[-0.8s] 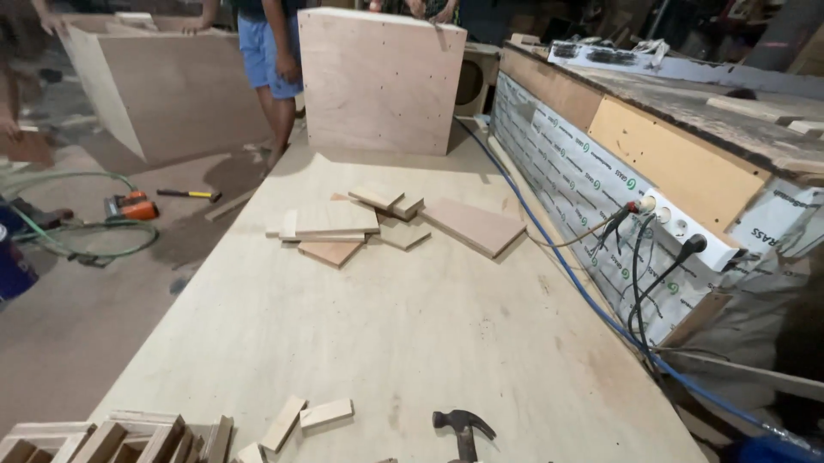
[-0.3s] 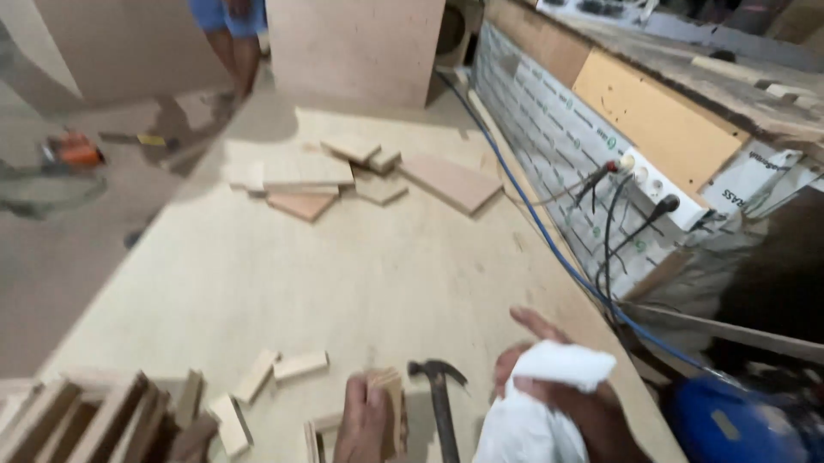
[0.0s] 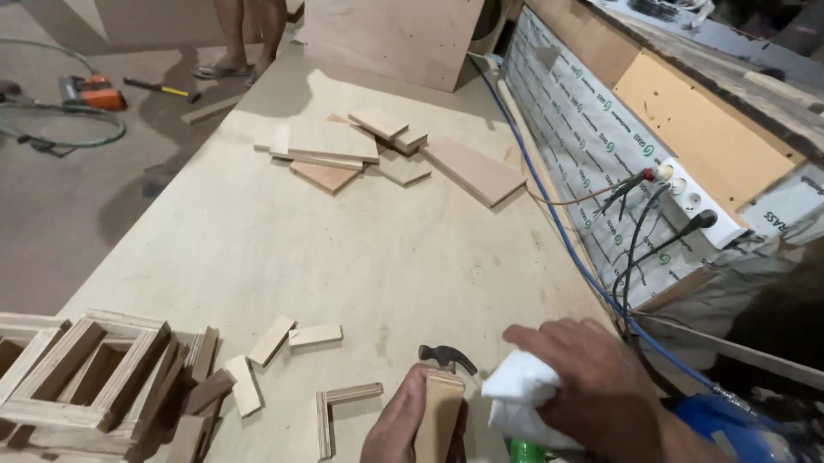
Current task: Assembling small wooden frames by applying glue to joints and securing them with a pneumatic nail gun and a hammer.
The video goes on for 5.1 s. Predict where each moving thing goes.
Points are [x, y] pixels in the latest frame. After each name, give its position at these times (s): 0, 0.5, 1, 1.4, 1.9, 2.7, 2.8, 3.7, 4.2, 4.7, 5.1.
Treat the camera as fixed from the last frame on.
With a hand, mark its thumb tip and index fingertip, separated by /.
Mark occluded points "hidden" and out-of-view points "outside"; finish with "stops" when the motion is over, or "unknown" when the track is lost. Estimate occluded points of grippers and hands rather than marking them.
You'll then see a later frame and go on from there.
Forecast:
white plastic glue bag: [525, 396] [502, 398] [508, 395] [542, 400] [560, 368] [572, 388] stops
short plywood strip: [439, 417] [451, 417] [453, 418] [437, 439] [384, 394] [467, 332] [468, 338] [484, 378] [473, 366] [475, 361] [443, 368]
L-shaped plywood frame piece: [335, 403] [335, 403] [335, 403] [335, 403] [338, 403] [342, 404] [336, 400] [294, 426] [292, 437] [304, 441] [316, 421]
left hand: [410, 369]/[451, 388] [435, 405]/[455, 404] [438, 401]/[457, 400] [433, 456]/[456, 429] [301, 361]/[380, 327] outside/[360, 425] [322, 459]/[330, 446] [321, 424]/[309, 417] [320, 431]/[309, 426] [328, 434]/[326, 420] [336, 425]/[339, 397]
right hand: [518, 398]/[514, 338] [522, 383]/[507, 361] [525, 396]/[508, 367] [552, 382]/[527, 380] [544, 388]/[576, 374] [492, 336]/[431, 331] [490, 339]/[434, 332] [513, 385]/[481, 386] [468, 388]/[501, 349] [468, 381]/[495, 348] [445, 389]/[432, 364]

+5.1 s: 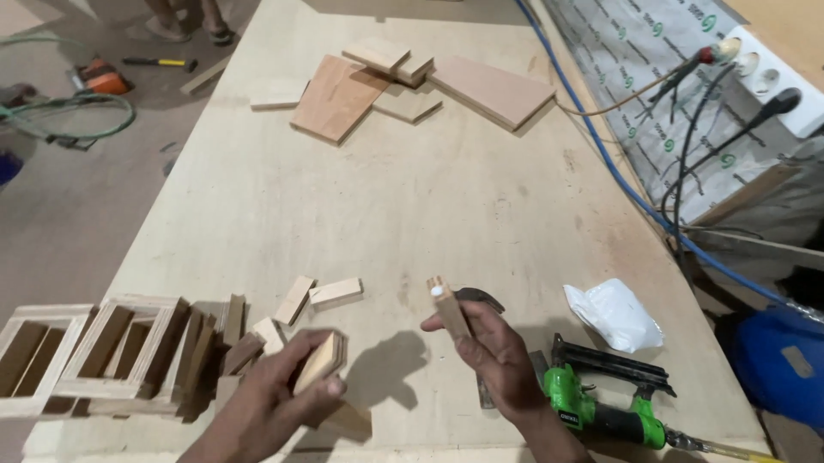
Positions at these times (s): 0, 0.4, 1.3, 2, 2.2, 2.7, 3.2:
short plywood strip: [452, 315] [442, 335] [426, 348] [400, 368] [397, 370] [405, 368] [407, 369]
L-shaped plywood frame piece: [323, 379] [327, 381] [318, 403] [361, 363] [371, 370] [389, 365] [393, 365]
left hand: [343, 381]/[350, 352] [343, 352]/[350, 346] [323, 334]/[333, 358] [374, 375]/[360, 352] [382, 389]/[375, 356] [398, 386]/[394, 354] [399, 383]/[398, 356]
right hand: [455, 337]/[441, 312] [465, 346]/[418, 352] [441, 360]/[406, 352] [382, 379]/[390, 351] [392, 383]/[397, 358] [401, 385]/[394, 359] [401, 383]/[394, 360]

